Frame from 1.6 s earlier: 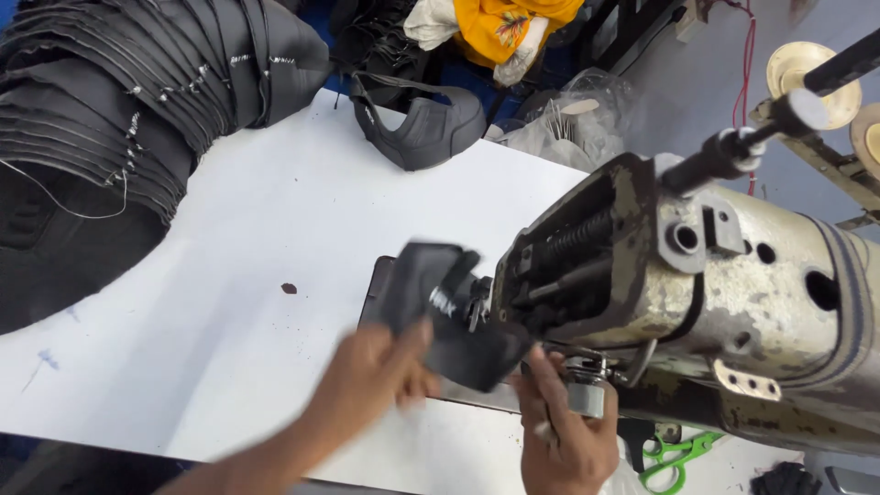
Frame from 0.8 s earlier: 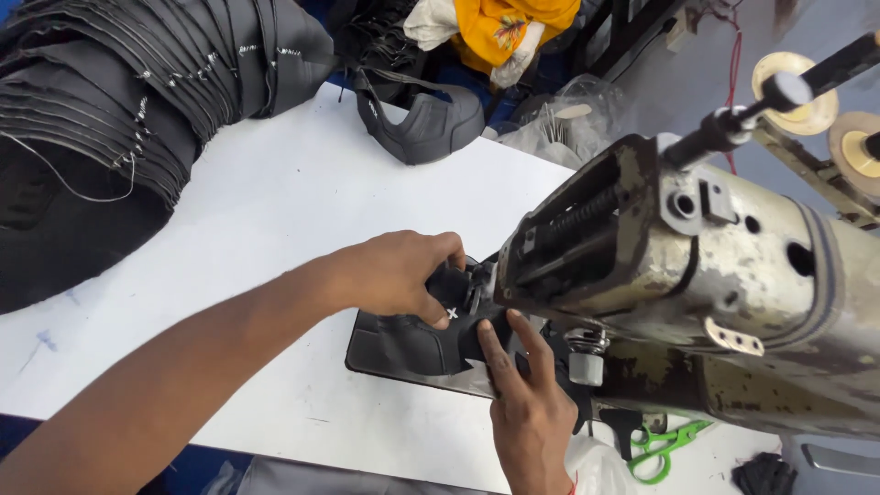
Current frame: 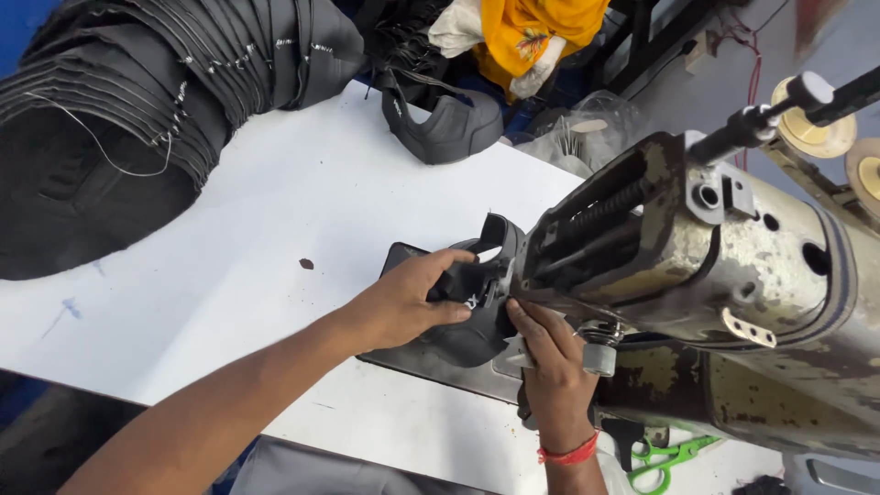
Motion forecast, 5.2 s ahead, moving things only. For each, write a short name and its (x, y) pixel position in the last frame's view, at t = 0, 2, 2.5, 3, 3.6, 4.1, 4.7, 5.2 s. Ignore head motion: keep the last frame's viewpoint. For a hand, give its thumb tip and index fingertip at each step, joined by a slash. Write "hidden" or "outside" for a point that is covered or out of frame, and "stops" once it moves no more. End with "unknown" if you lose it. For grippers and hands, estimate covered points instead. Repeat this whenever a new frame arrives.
black shoe upper: (474, 300) (480, 255) stops
black shoe upper: (85, 195) (85, 195) (85, 195) (85, 195) (85, 195) (167, 284) (255, 380) (329, 368)
black HRX logo patch: hidden hidden hidden hidden hidden hidden (575, 361) (518, 434)
green thread snips: hidden (482, 442) (485, 443) (526, 455) (566, 368) (567, 370) (617, 389) (586, 437)
right hand: (526, 329)/(513, 301) (471, 418)/(476, 411) (474, 421)/(478, 414) (511, 430)/(517, 423) (555, 373)/(565, 361) (567, 378)/(564, 360) (601, 373)/(602, 358) (549, 432)/(545, 414)

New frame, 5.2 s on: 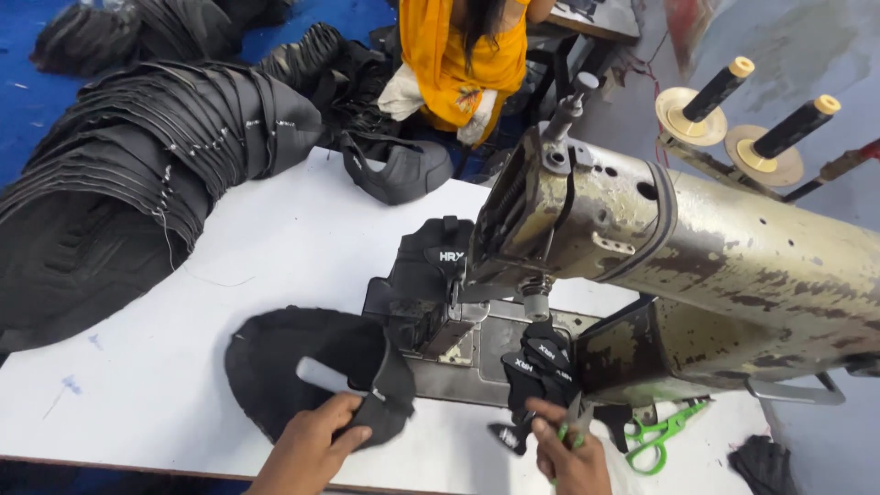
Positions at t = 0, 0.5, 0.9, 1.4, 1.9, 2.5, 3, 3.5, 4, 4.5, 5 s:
black shoe upper: (319, 374) (453, 435) (462, 431) (454, 416) (450, 414) (451, 415) (453, 416) stops
black HRX logo patch: (512, 435) (538, 480) (539, 447) (476, 457) (468, 457) (468, 458) (466, 455) (469, 447) stops
green thread snips: (573, 424) (597, 444) (616, 442) (531, 444) (531, 426) (535, 425) (532, 421) (533, 404) stops
left hand: (367, 434)/(357, 395) (440, 464)/(435, 417) (461, 450)/(442, 415) (455, 432)/(460, 418) (465, 417)/(448, 417) (466, 414)/(454, 421) (470, 411)/(455, 418) (458, 437)/(432, 418) (455, 432)/(440, 415) (454, 436)/(435, 413) (460, 429)/(437, 414)
right hand: (538, 425)/(533, 411) (544, 457)/(541, 460) (563, 426)/(556, 415) (484, 433)/(526, 380) (481, 428)/(494, 384) (482, 428)/(494, 402) (474, 423)/(501, 409) (475, 412)/(501, 406) (475, 412)/(506, 411) (476, 406)/(504, 409) (475, 406)/(502, 400)

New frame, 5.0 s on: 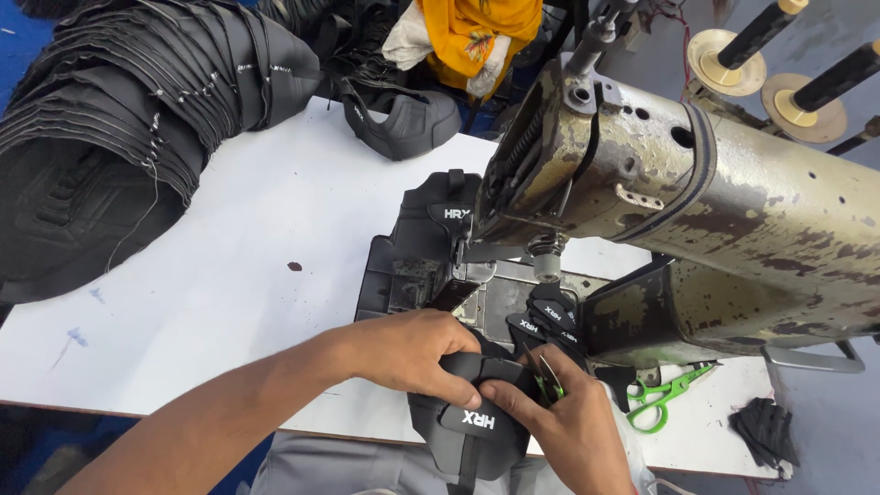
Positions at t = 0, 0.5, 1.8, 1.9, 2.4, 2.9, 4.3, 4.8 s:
black shoe upper: (469, 406) (467, 408) (461, 378) (460, 374) (444, 320) (437, 310) (430, 295) (433, 292)
black HRX logo patch: (477, 418) (466, 417) (458, 383) (458, 378) (446, 320) (444, 305) (435, 278) (431, 271)
green thread snips: (547, 378) (547, 390) (536, 350) (536, 347) (514, 286) (514, 282) (506, 283) (504, 284)
left hand: (471, 407)/(445, 390) (460, 404)/(446, 387) (448, 364)/(444, 361) (457, 351)/(450, 353) (447, 293)/(440, 307) (444, 278)/(441, 291) (408, 205)/(404, 178) (436, 276)/(416, 223)
right hand: (485, 383)/(514, 377) (486, 404)/(516, 365) (476, 378)/(512, 343) (475, 372)/(512, 335) (464, 313)/(496, 272) (460, 303)/(481, 268) (518, 291)/(465, 272) (477, 307)/(455, 276)

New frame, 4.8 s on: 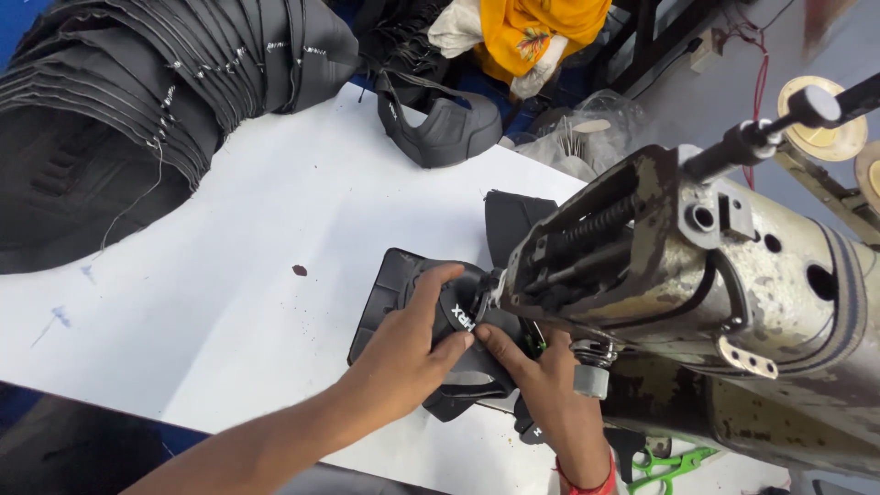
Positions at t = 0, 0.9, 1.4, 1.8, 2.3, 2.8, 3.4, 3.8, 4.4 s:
black shoe upper: (514, 220) (514, 220) (514, 220) (514, 220) (514, 220) (514, 220) (514, 220) (419, 250) (349, 358)
black shoe upper: (461, 337) (465, 341) (447, 338) (465, 324) (456, 326) (463, 332) (453, 343) (484, 324) (484, 324)
black HRX logo patch: (462, 316) (465, 305) (473, 290) (458, 283) (453, 302) (458, 294) (456, 307) (474, 331) (474, 331)
green thread snips: (538, 338) (545, 347) (529, 350) (537, 351) (546, 353) (532, 355) (547, 371) hidden hidden
left hand: (471, 335)/(458, 266) (468, 329)/(461, 261) (463, 321)/(483, 261) (471, 308)/(451, 260) (458, 357)/(428, 291) (456, 330)/(436, 269) (467, 284)/(449, 249) (382, 288)/(386, 271) (428, 277)/(403, 281)
right hand: (503, 355)/(485, 319) (513, 340)/(533, 318) (508, 327)/(518, 326) (538, 313)/(528, 286) (521, 347)/(520, 326) (514, 331)/(515, 320) (519, 357)/(530, 350) (566, 359)/(562, 360) (557, 466)/(535, 471)

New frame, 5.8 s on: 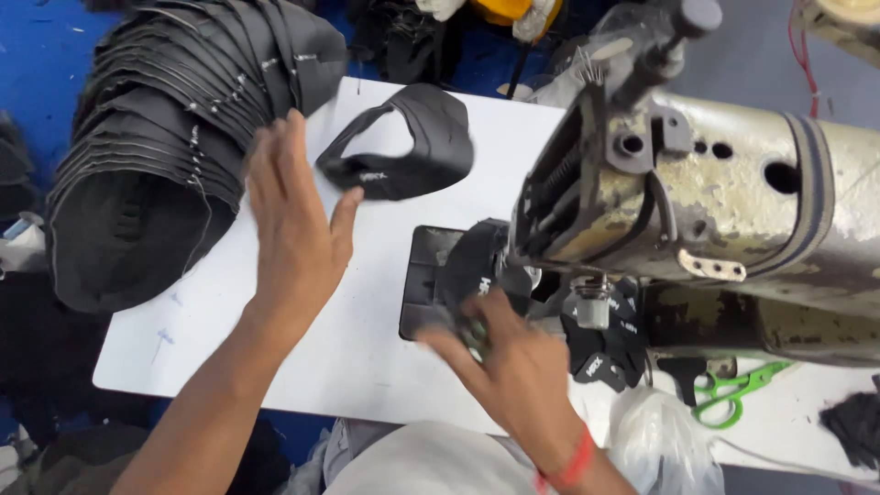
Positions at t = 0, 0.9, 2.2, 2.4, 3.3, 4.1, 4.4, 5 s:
black shoe upper: (481, 275) (471, 298) (475, 299) stops
green thread snips: (476, 334) (542, 306) (548, 306) (541, 305) (543, 305) (563, 312) (563, 312) (561, 325)
left hand: (356, 189)/(295, 116) (464, 296)/(461, 274) (454, 304)/(459, 287) (458, 303)/(459, 287) (472, 302)/(463, 289) (475, 299)/(461, 287) stops
right hand: (434, 329)/(477, 314) (509, 310)/(505, 303) (515, 305)/(510, 299) (502, 309)/(511, 306) (508, 304)/(509, 304) (520, 311)/(525, 296) (522, 306)/(523, 298) (539, 300)/(530, 289)

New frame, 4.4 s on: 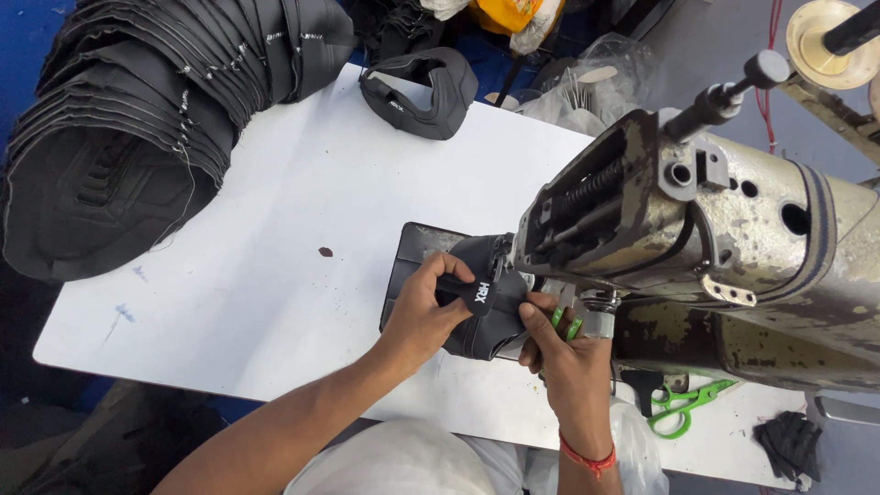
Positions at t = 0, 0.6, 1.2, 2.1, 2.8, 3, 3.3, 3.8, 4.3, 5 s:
black shoe upper: (483, 296) (482, 293) (481, 295) (474, 293) (476, 280) (479, 272) (477, 268) (481, 270) stops
black HRX logo patch: (483, 293) (480, 290) (478, 291) (476, 296) (481, 282) (485, 274) stops
green thread snips: (567, 318) (563, 329) (560, 310) (546, 309) (551, 296) (552, 287) (551, 289) (553, 317) (548, 325) (507, 365)
left hand: (483, 297)/(468, 281) (485, 294)/(467, 281) (482, 296)/(466, 281) (475, 287)/(479, 281) (478, 275)/(481, 265) (482, 265)/(482, 248) (478, 261)/(484, 243) (483, 285)/(477, 241) stops
right hand: (528, 308)/(528, 300) (546, 303)/(535, 292) (520, 305)/(524, 294) (502, 300)/(517, 280) (507, 287)/(511, 293) (509, 286)/(506, 279) (511, 273)/(513, 280) (522, 302)/(541, 286) (522, 310)/(542, 278) (489, 345)/(505, 307)

